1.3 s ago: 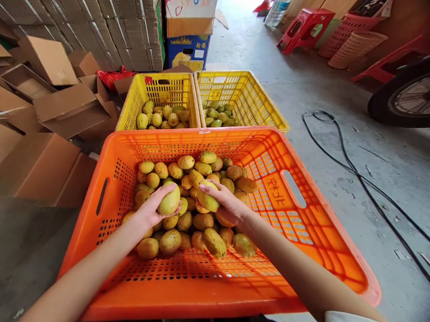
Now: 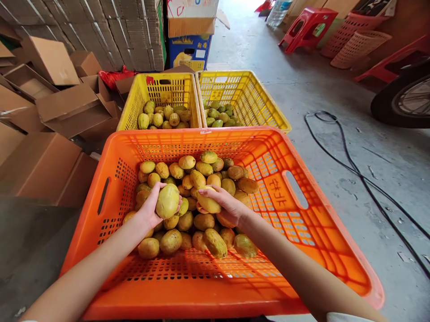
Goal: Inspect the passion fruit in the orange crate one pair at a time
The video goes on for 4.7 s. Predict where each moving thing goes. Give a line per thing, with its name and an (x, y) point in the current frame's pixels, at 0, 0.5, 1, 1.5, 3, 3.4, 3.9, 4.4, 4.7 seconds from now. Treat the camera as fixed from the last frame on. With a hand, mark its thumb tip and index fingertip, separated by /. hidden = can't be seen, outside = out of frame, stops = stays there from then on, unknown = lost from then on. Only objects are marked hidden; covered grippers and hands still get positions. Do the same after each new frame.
left hand: (167, 185)/(175, 187) (167, 187)/(177, 189) (172, 185)/(174, 188) (169, 192)/(179, 193) (171, 188)/(178, 194) (177, 188)/(177, 190) (171, 189)/(180, 190) (173, 184)/(179, 191) (181, 192)/(179, 190)
right hand: (198, 191)/(201, 188) (206, 183)/(201, 187) (200, 186)/(202, 186) (206, 183)/(203, 186) (212, 180)/(205, 182) (205, 182)/(207, 183) (212, 181)/(205, 183) (203, 183)/(203, 187) (202, 184)/(206, 183)

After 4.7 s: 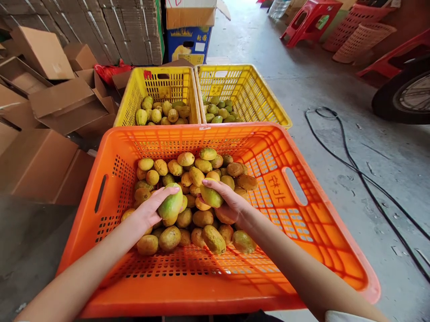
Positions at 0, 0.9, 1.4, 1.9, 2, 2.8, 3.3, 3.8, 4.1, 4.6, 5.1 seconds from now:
yellow-green oval passion fruit: (170, 201) (165, 194) (162, 192) stops
greenish oblong passion fruit: (212, 194) (217, 185) (217, 184) (218, 186) (218, 185) (215, 186) (216, 185) (216, 185) (217, 185) (216, 186) (215, 188)
left hand: (179, 189)/(178, 188) (171, 181)/(171, 181) (162, 177)/(166, 180) (164, 177)/(166, 179) (164, 176)/(167, 179) (160, 174)/(168, 177) (165, 174)/(168, 176) (166, 176)/(170, 180) (167, 174)/(170, 177) (166, 177)/(169, 179) (161, 175)/(166, 180)
right hand: (201, 181)/(205, 180) (217, 170)/(212, 174) (217, 171)/(212, 174) (220, 173)/(209, 175) (218, 170)/(210, 174) (211, 171)/(207, 175) (215, 174)/(212, 175) (215, 174)/(209, 176) (217, 173)/(209, 175) (212, 174)/(209, 176) (213, 175)/(206, 176)

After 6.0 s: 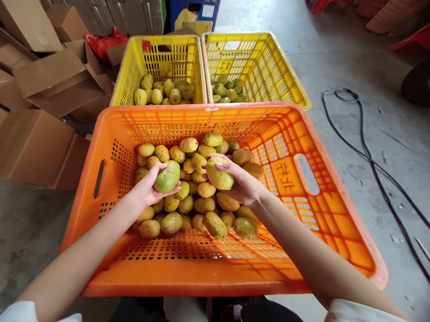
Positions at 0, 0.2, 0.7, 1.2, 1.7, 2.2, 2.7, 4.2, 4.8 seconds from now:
left hand: (168, 166)/(172, 167) (169, 166)/(174, 168) (168, 163)/(171, 164) (164, 163)/(172, 163) (170, 165)/(172, 167) (169, 165)/(172, 167) (168, 164)/(163, 165) (165, 163)/(162, 164) (159, 164)/(160, 166)
right hand: (215, 164)/(211, 157) (216, 161)/(212, 158) (222, 155)/(224, 156) (220, 161)/(217, 160) (216, 160)/(219, 161) (218, 160)/(214, 160) (212, 162)/(215, 162) (215, 161)/(214, 162) (210, 163)/(212, 164)

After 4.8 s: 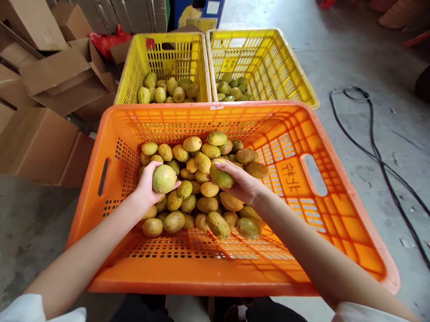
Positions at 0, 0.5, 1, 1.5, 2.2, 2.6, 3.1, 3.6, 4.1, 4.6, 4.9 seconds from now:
yellow-green oval passion fruit: (164, 179) (168, 183) (167, 183) (170, 181) (169, 181) (167, 178) (169, 180) (170, 180) (170, 179) (172, 179) (158, 131)
greenish oblong passion fruit: (222, 174) (222, 177) (222, 176) (224, 177) (222, 176) (227, 172) (227, 170) (232, 165) (272, 80) hidden hidden
left hand: (163, 162)/(164, 165) (171, 167)/(169, 169) (172, 167)/(174, 170) (175, 166)/(177, 167) (174, 165)/(174, 166) (167, 163)/(175, 166) (170, 165)/(174, 169) (169, 167)/(176, 171) (169, 166)/(173, 170) (172, 165)/(178, 171) (151, 112)/(163, 112)
right hand: (215, 163)/(216, 163) (217, 162)/(216, 164) (213, 164)/(216, 163) (219, 161)/(215, 163) (215, 162)/(213, 160) (226, 158)/(215, 159) (226, 158)/(223, 158) (233, 158)/(222, 156) (295, 84)/(267, 82) (221, 176)/(218, 176) (212, 197)/(210, 191)

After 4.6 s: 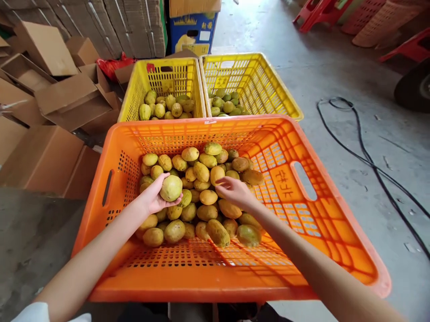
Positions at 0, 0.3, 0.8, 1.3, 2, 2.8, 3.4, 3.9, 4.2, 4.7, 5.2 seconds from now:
yellow-green oval passion fruit: (171, 188) (158, 144) hidden hidden hidden hidden hidden hidden hidden hidden hidden
yellow pointed passion fruit: (174, 211) (174, 211) (174, 211) (174, 211) (174, 211) (174, 211) (162, 210) (173, 198) (168, 201) (177, 197) (177, 197)
plump green passion fruit: (189, 212) (189, 212) (189, 212) (189, 212) hidden hidden (192, 224) (200, 204) (211, 199) (237, 202) (226, 196)
left hand: (171, 174)/(176, 180) (152, 129)/(163, 128) (176, 81)/(193, 86) (167, 180)/(157, 181) (172, 193)/(167, 196) (174, 206)/(171, 206) (175, 210)/(171, 202) (182, 188)/(178, 186) (166, 182)/(172, 177) (188, 191)/(183, 181) (172, 189)/(173, 175)
right hand: (217, 184)/(214, 184) (210, 205)/(208, 199) (215, 202)/(214, 196) (204, 228)/(203, 227) (188, 216)/(183, 218) (193, 223)/(180, 210) (200, 239)/(185, 221) (202, 214)/(195, 193) (220, 200)/(212, 187) (241, 189)/(226, 181) (226, 180)/(214, 183)

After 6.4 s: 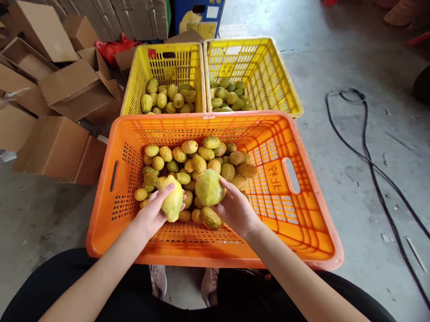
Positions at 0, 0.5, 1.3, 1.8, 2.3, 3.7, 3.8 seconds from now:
yellow pointed passion fruit: (172, 198) (176, 202) (176, 206) stops
plump green passion fruit: (210, 188) (214, 192) (207, 199) stops
left hand: (175, 184)/(178, 184) (172, 186)/(180, 187) (174, 189)/(181, 191) (182, 194)/(181, 192) (177, 193)/(182, 194) (176, 190)/(180, 195) (180, 191)/(180, 195)
right hand: (218, 177)/(209, 172) (213, 183)/(209, 178) (206, 188)/(201, 185) (209, 186)/(204, 186) stops

